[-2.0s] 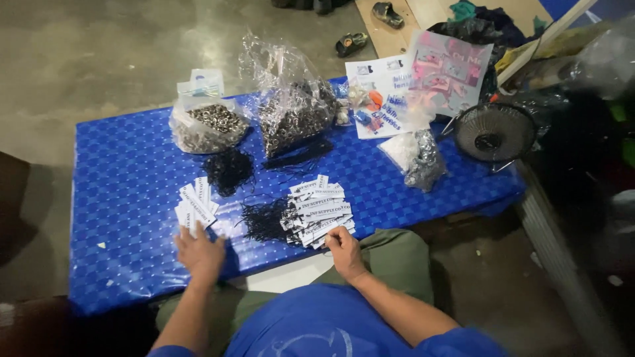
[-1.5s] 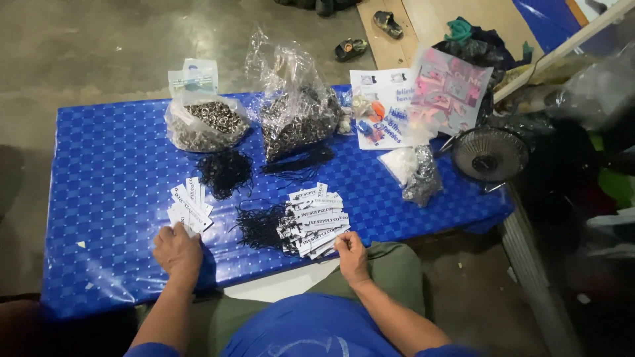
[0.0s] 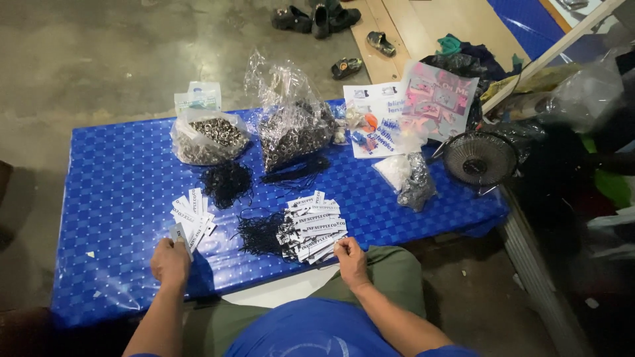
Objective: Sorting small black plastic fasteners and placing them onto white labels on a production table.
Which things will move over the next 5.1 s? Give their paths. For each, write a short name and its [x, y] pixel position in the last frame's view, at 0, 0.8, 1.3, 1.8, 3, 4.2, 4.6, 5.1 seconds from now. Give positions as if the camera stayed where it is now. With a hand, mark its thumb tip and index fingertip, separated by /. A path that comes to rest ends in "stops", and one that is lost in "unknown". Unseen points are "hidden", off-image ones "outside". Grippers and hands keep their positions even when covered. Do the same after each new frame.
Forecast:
white printed label: [181, 239] [272, 259] [292, 277] [293, 277] [287, 260] [288, 265] [287, 258] [285, 258]
left hand: [181, 244]/[176, 246] [271, 253]/[271, 241] [294, 280]/[290, 265] [295, 270]/[293, 261] [283, 246]/[287, 246] [277, 251]/[280, 245] [284, 251]/[288, 247] [284, 255]/[287, 251]
right hand: [337, 246]/[338, 248] [293, 251]/[295, 255] [304, 253]/[304, 256] [301, 256]/[302, 260] [290, 249]/[292, 253] [288, 255]/[291, 259] stops

